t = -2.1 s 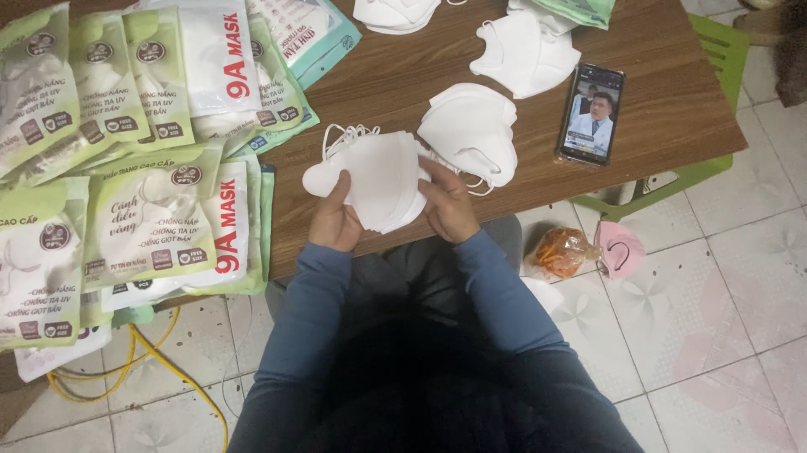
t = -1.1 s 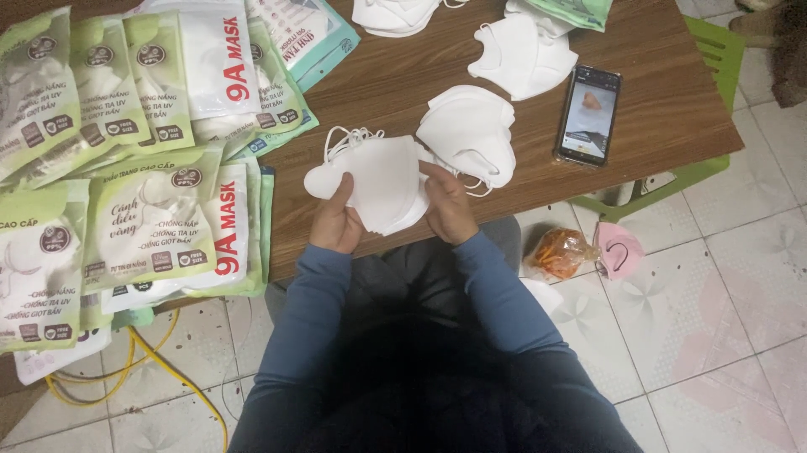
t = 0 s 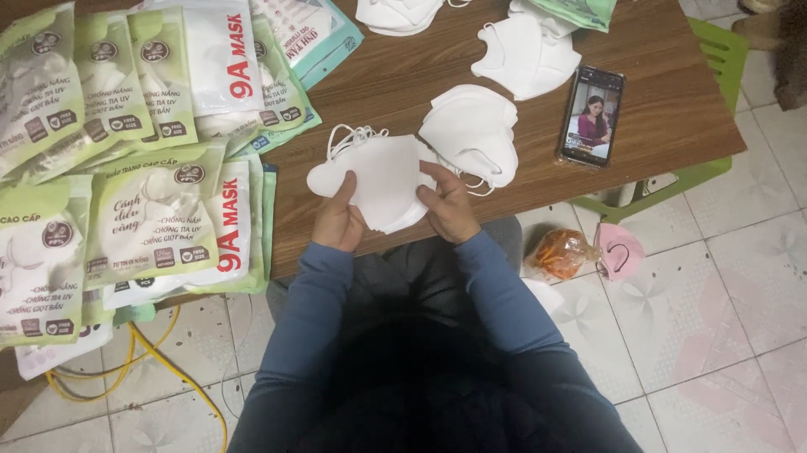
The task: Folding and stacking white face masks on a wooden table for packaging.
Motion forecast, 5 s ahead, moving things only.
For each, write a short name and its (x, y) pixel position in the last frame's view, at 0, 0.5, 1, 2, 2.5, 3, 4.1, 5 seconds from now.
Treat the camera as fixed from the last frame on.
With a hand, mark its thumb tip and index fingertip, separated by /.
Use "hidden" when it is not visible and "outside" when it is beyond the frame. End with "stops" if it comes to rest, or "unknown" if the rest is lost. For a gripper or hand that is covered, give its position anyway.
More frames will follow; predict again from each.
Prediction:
stack of white face masks: (375, 180) (375, 181) (376, 182) (433, 101) (361, 177) (366, 191) (337, 176) (340, 175)
green Bao An mask pouch: (575, 11) (575, 11) (575, 11) (575, 11) (575, 11) (575, 11) (575, 11) outside
left hand: (351, 169)/(356, 160) (351, 169)/(356, 160) (351, 169)/(356, 160) (374, 185)/(376, 169) (388, 180)/(359, 187) (379, 207)/(360, 185) (347, 184)/(331, 167) (321, 168)/(309, 176)
right hand: (418, 186)/(418, 160) (418, 181)/(422, 150) (413, 186)/(427, 141) (464, 141)/(508, 103) (405, 191)/(423, 149) (406, 191)/(410, 156) (543, 59)/(533, 46) (532, 29)/(546, 9)

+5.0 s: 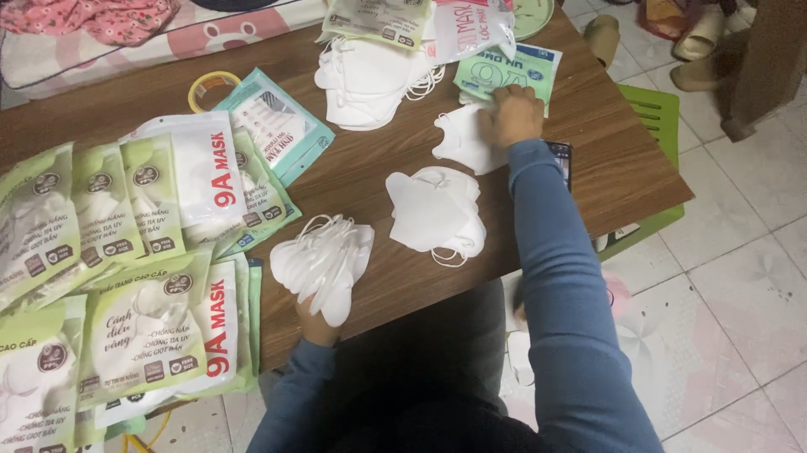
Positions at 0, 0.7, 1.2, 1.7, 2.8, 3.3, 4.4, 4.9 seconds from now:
stack of white face masks: (323, 263) (316, 266) (226, 316) (433, 230) (439, 218) (446, 259) (400, 294) (389, 312)
green Bao An mask pouch: (507, 76) (430, 101) (345, 275) (326, 293) (328, 284) (319, 285) (325, 281) (334, 297)
left hand: (305, 259)/(294, 267) (288, 260)/(292, 287) (266, 299)/(303, 346) (390, 318)/(352, 279) (387, 289)/(376, 258) (365, 278)/(356, 269) (368, 298)/(361, 280) (353, 294)/(350, 284)
right hand: (486, 112)/(496, 94) (434, 141)/(429, 131) (340, 346)/(329, 295) (436, 234)/(454, 216) (445, 233)/(456, 221) (458, 262)/(465, 230) (396, 299)/(394, 268) (409, 302)/(395, 271)

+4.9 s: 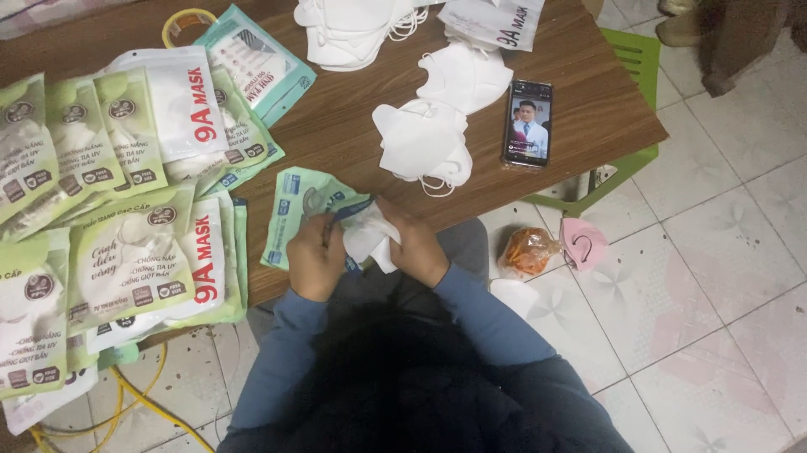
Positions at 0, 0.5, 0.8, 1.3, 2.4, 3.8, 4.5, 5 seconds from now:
stack of white face masks: (371, 237) (379, 238) (391, 220) (397, 218) hidden hidden hidden hidden
green Bao An mask pouch: (315, 218) (321, 221) (318, 223) (322, 217) (367, 234) (81, 283) stops
white folded face mask: (415, 141) (415, 141) (415, 141) (415, 141) (415, 141) (415, 140) (367, 246) (367, 227)
left hand: (336, 224)/(332, 215) (356, 223)/(352, 216) (355, 219)/(351, 213) (363, 225)/(358, 217) (312, 246)/(249, 209) (351, 268)/(350, 241) (334, 222)/(341, 218) (335, 203)/(343, 198)
right hand: (389, 226)/(376, 198) (372, 241)/(386, 187) (365, 249)/(358, 233) (367, 255)/(369, 245) (394, 230)/(392, 223) (407, 173)/(403, 160) (395, 193)/(390, 183) (426, 144)/(445, 102)

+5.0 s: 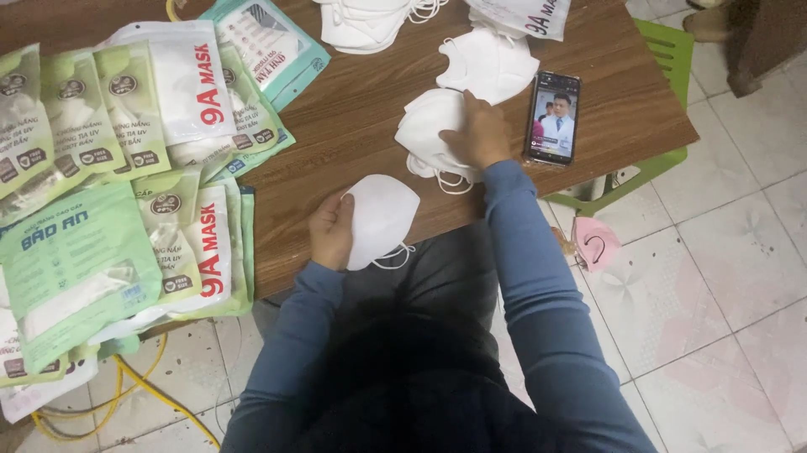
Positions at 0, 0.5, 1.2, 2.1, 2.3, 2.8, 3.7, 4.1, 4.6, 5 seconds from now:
white folded face mask: (435, 127) (432, 130) (380, 220) (384, 233) (383, 234) (385, 221) (381, 219) (371, 210) hidden hidden
white folded face mask: hidden hidden (442, 132) (442, 132) (442, 132) (442, 127) (413, 189) (395, 253) (385, 232) (383, 235)
left hand: (346, 193)/(354, 188) (342, 193)/(351, 187) (354, 198)/(363, 196) (360, 200)/(371, 199) (363, 199)/(372, 198) (352, 198)/(362, 192) (345, 198)/(356, 194) (344, 200)/(352, 196) (355, 202)/(365, 204) (360, 199)/(366, 201)
right hand: (443, 135)/(466, 91) (458, 118)/(459, 92) (372, 191)/(359, 187) (373, 196)/(374, 190) (368, 197)/(371, 191) (454, 125)/(465, 117) (428, 188)/(400, 177) (408, 202)/(398, 198) (374, 193)/(374, 187) (371, 198)/(369, 193)

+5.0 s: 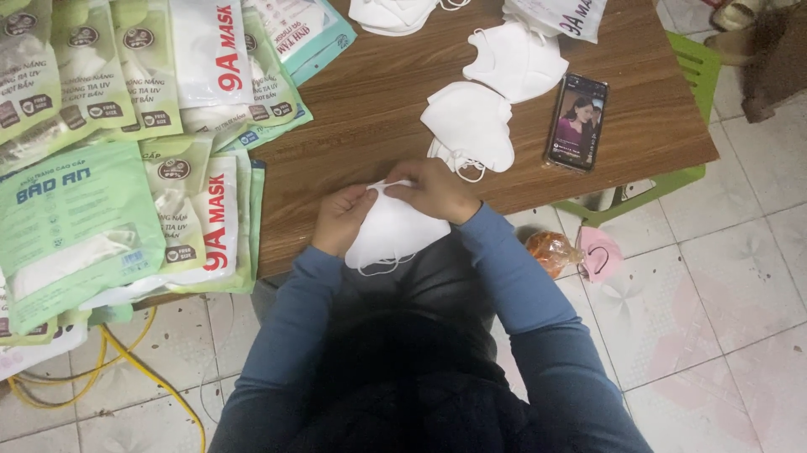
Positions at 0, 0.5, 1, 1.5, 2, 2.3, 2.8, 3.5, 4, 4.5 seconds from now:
white folded face mask: (395, 226) (399, 209) (397, 208) hidden hidden hidden hidden hidden hidden hidden
white folded face mask: (468, 122) (467, 117) (468, 115) (395, 189) (410, 228) (396, 217) (395, 213) (397, 208) (397, 208) hidden
white folded face mask: hidden hidden hidden (469, 121) (469, 121) (469, 121) (469, 121) (462, 119) (462, 121) (397, 167)
left hand: (374, 187)/(379, 189) (362, 182)/(368, 183) (359, 182)/(365, 183) (366, 184)/(371, 182) (364, 185)/(369, 183) (360, 187)/(372, 185) (367, 183)/(377, 182) (361, 184)/(366, 183) (362, 184)/(367, 184) (360, 180)/(364, 178)
right hand: (387, 186)/(385, 181) (477, 145)/(499, 120) (477, 143)/(478, 126) (383, 187)/(394, 144) (411, 183)/(408, 178) (399, 181)/(397, 173) (402, 178)/(400, 172) (472, 128)/(493, 102) (473, 141)/(506, 103) (372, 221)/(369, 198)

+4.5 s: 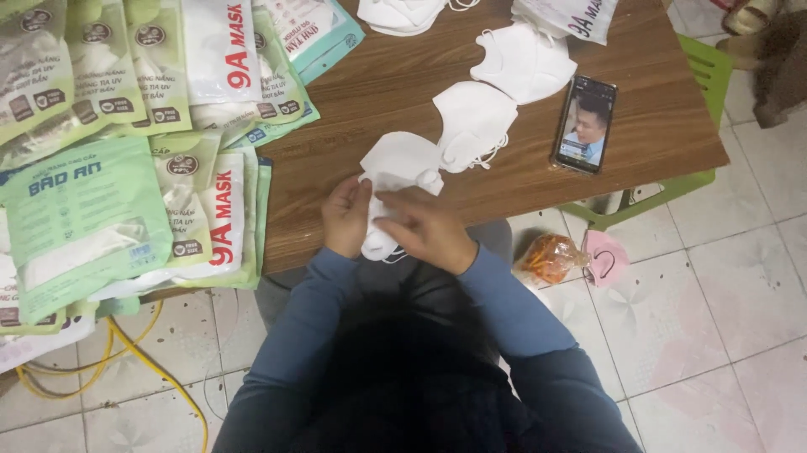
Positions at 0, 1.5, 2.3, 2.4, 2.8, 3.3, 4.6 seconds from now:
white folded face mask: (403, 166) (398, 197) (400, 191) (402, 192) (401, 193) stops
left hand: (366, 179)/(370, 177) (376, 182)/(377, 179) (383, 200)/(374, 172) (379, 200)/(373, 172) (378, 198)/(375, 171) (375, 190)/(375, 176) (374, 191)/(376, 177)
right hand: (378, 219)/(375, 197) (413, 165)/(415, 162) (432, 116)/(452, 104) (438, 116)/(455, 109) (460, 122)/(463, 104) (511, 133)/(530, 101) (470, 131)/(478, 121)

